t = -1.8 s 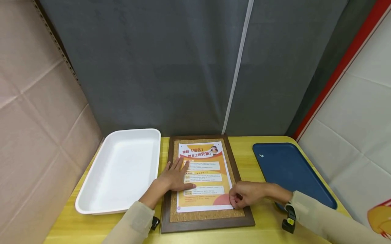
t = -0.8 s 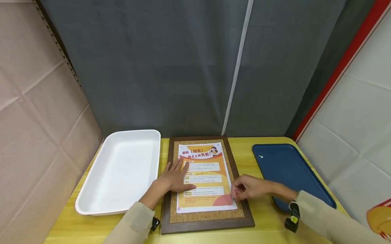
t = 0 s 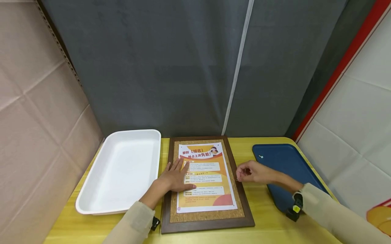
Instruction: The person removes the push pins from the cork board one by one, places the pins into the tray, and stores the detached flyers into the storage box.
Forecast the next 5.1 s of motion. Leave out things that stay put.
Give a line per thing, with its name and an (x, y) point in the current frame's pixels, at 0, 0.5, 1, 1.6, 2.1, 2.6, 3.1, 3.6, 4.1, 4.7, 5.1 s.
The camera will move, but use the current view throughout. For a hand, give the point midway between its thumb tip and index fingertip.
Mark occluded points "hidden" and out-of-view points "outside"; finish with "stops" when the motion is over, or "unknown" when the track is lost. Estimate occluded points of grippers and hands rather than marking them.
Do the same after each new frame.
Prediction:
small push pin: (236, 180) (242, 171) (251, 164) (260, 161) (263, 159) stops
right hand: (239, 182) (245, 172) (254, 166) (263, 162) (265, 161) (266, 161) (266, 160) (266, 160) (267, 158) (252, 157) (237, 161)

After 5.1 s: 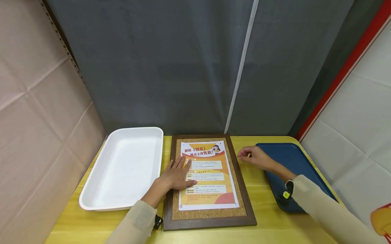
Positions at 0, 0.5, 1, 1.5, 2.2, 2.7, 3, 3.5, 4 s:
right hand: (239, 159) (224, 172) (205, 190) (192, 203) (185, 206) (182, 209) stops

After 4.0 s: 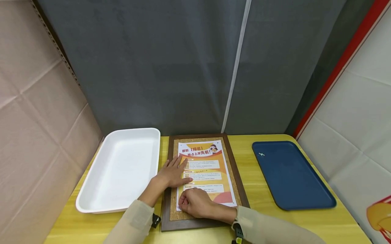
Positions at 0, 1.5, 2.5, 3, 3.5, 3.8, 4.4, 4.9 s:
small push pin: (179, 206) (179, 207) (192, 204) (206, 198) (220, 186) (226, 181) (241, 169) (253, 161)
right hand: (179, 209) (180, 211) (192, 207) (207, 198) (221, 189) (227, 184) (243, 170) (255, 162)

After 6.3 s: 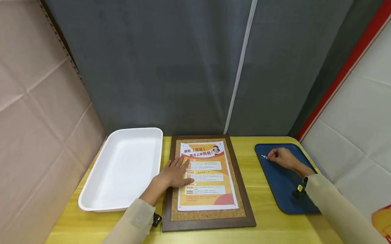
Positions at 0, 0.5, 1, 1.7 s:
left hand: (190, 171) (191, 170) (191, 166) (188, 160)
right hand: (270, 160) (270, 158) (261, 152) (238, 155)

